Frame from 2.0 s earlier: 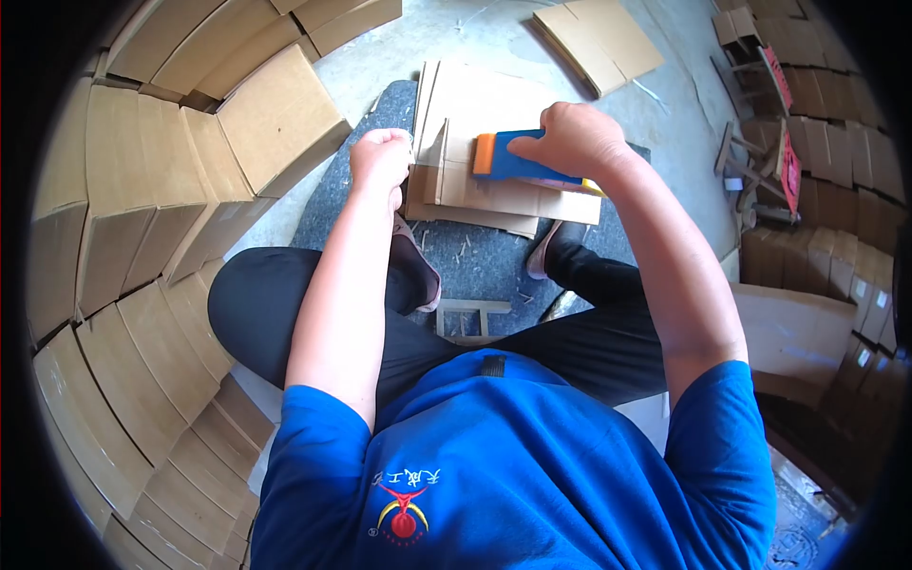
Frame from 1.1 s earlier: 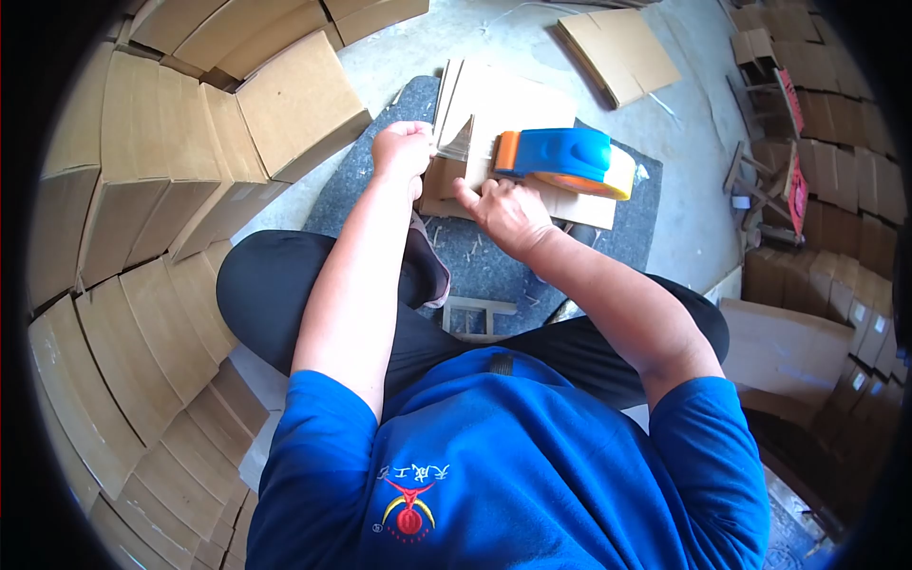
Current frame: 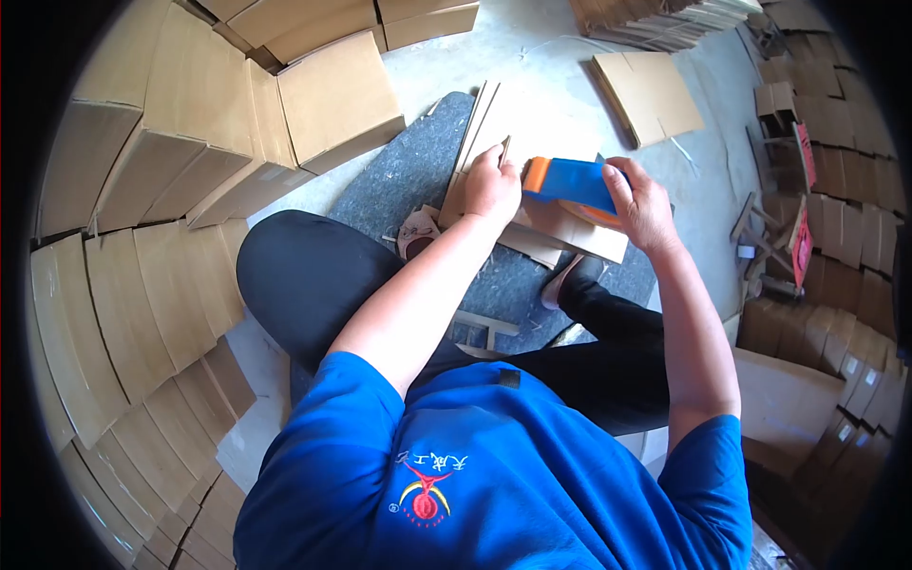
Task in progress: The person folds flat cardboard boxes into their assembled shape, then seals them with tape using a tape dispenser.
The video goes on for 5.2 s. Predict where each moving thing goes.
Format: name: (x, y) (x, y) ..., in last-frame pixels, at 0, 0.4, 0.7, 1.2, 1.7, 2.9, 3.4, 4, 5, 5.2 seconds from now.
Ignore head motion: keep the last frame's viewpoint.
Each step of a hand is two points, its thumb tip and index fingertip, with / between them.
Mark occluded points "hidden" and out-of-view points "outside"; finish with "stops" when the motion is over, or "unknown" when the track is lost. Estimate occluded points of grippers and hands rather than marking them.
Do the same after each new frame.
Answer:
blue and orange tape dispenser: (577, 185) (573, 185) (579, 187) (657, 241) (667, 255) (675, 267) (637, 261) (667, 255) (605, 282) (611, 295)
brown cardboard box: (549, 217) (550, 215) (553, 214) (560, 209) (561, 209) (587, 210) (576, 210) (567, 206) (561, 211) (561, 216)
left hand: (507, 156)/(493, 144) (485, 135)/(476, 148) (515, 154)/(486, 143) (516, 153)/(496, 150) (515, 159)/(490, 135) (626, 262)/(639, 204) (608, 264)/(635, 208) (613, 269)/(634, 226) (511, 179)/(488, 160) (516, 195)/(489, 160)
right hand: (603, 168)/(615, 160) (594, 172)/(604, 172) (577, 174)/(604, 193) (673, 240)/(672, 245) (682, 255)/(680, 263) (686, 265)/(684, 267) (621, 283)/(630, 233) (638, 268)/(642, 222) (598, 293)/(607, 268) (593, 292)/(591, 277)

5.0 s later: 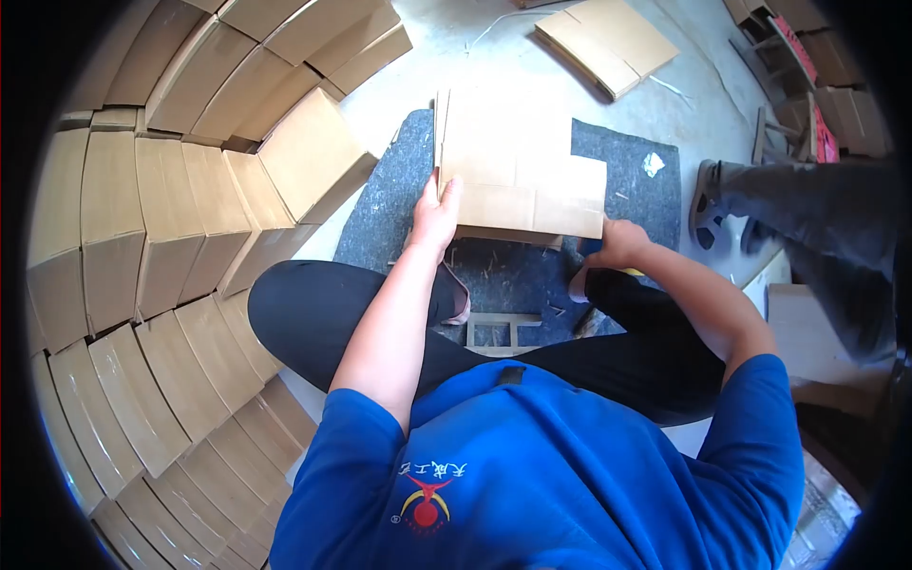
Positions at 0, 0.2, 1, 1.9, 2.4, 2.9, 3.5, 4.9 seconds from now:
blue and orange tape dispenser: (598, 251) (607, 263) (394, 214) (426, 136) (377, 170) (383, 159) (385, 158) (685, 239)
brown cardboard box: (523, 192) (531, 195) (309, 143) (370, 110) (306, 164) (300, 169) (293, 163) (281, 163)
brown cardboard box: (509, 121) (509, 121) (509, 121) (509, 121) (509, 121) (509, 121) (509, 121) (512, 165)
left hand: (458, 180)/(439, 169) (470, 192)/(440, 168) (193, 123)/(206, 121) (354, 130)/(358, 141) (293, 199)/(265, 191) (333, 92)/(307, 85) (309, 116)/(296, 104) (478, 218)/(442, 187)
right hand: (591, 265)/(598, 236) (584, 265)/(582, 249) (354, 208)/(376, 183) (419, 149)/(433, 108) (370, 187)/(377, 152) (355, 178)/(368, 152) (348, 153)/(362, 147) (657, 274)/(667, 249)

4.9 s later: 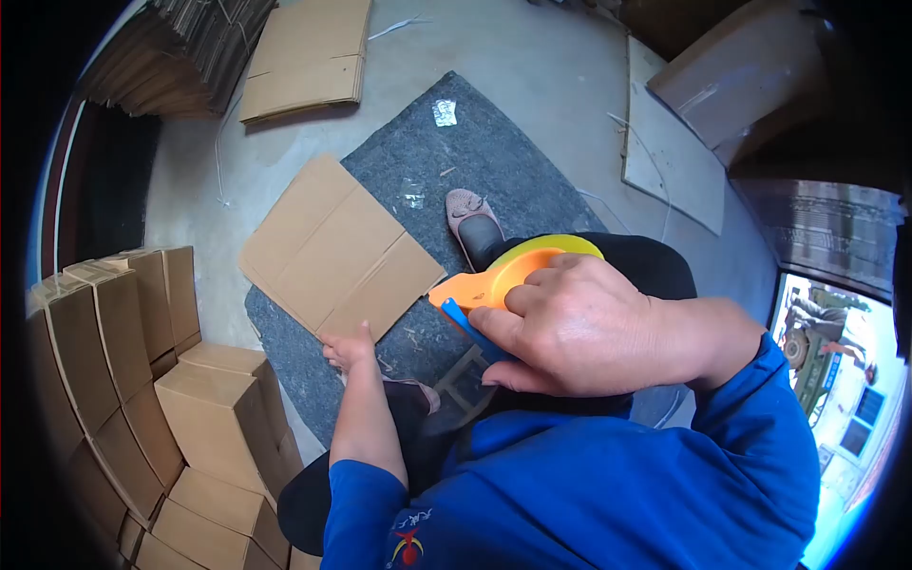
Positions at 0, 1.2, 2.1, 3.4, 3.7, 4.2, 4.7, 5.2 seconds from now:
blue and orange tape dispenser: (506, 285) (460, 273) (470, 323) (494, 294) (490, 291) (469, 282) (467, 251) (385, 214)
brown cardboard box: (342, 256) (390, 302) (345, 304) (357, 301) (349, 297) (344, 296) (355, 298) (352, 290)
left hand: (365, 326)/(319, 334) (430, 350)/(404, 324) (288, 324)/(293, 325) (335, 262)/(301, 233) (350, 275)/(327, 246) (365, 292)/(303, 307) (359, 309)/(319, 287) (358, 300)/(309, 287)
right hand: (504, 375)/(496, 322) (382, 339)/(415, 302) (433, 332)/(439, 310) (418, 324)/(446, 318) (413, 323)/(438, 317) (411, 334)/(405, 307) (379, 296)/(389, 246) (313, 245)/(319, 200)

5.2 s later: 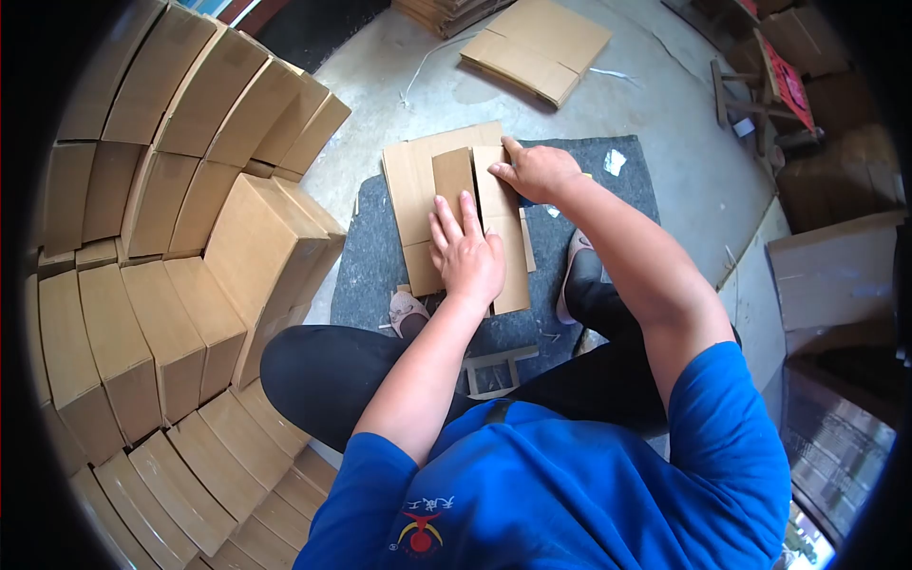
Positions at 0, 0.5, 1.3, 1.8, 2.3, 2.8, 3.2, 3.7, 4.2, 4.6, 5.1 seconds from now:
blue and orange tape dispenser: (553, 188) (556, 192) (582, 176) (580, 173) (573, 165) (535, 160) (523, 160) (525, 165) (526, 165) (532, 167) (553, 172)
brown cardboard box: (482, 225) (479, 227) (480, 233) (482, 221) (480, 217) (480, 217) (480, 217) (473, 212) (472, 208) (479, 212) (480, 208)
left hand: (491, 230)/(462, 193) (491, 233)/(470, 196) (501, 247)/(474, 192) (472, 240)/(464, 213) (467, 114)/(517, 144) (467, 136)/(481, 141) (399, 172)/(407, 178) (431, 180)/(435, 184) (423, 163)/(424, 154) (481, 154)/(469, 157) (481, 152)/(471, 156)
right hand: (491, 167)/(511, 145) (489, 171)/(510, 147) (549, 157)/(567, 135) (582, 159)/(597, 151) (604, 152)/(598, 152) (560, 143)/(561, 145) (524, 143)/(544, 141) (530, 151)/(546, 153) (530, 149)/(547, 153) (537, 155)/(558, 158) (552, 166)/(575, 165)

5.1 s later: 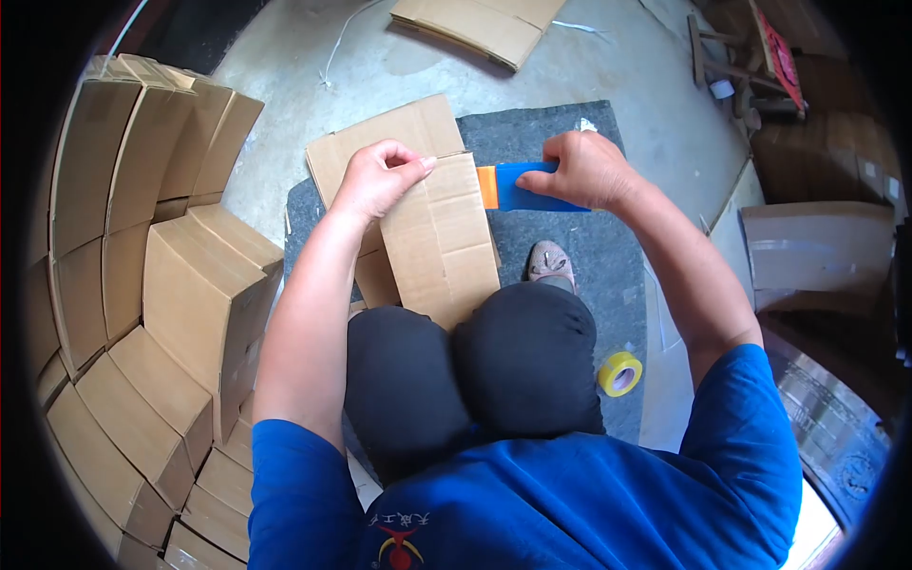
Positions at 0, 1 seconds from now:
left hand: (432, 163)/(418, 168) (350, 203)/(347, 199)

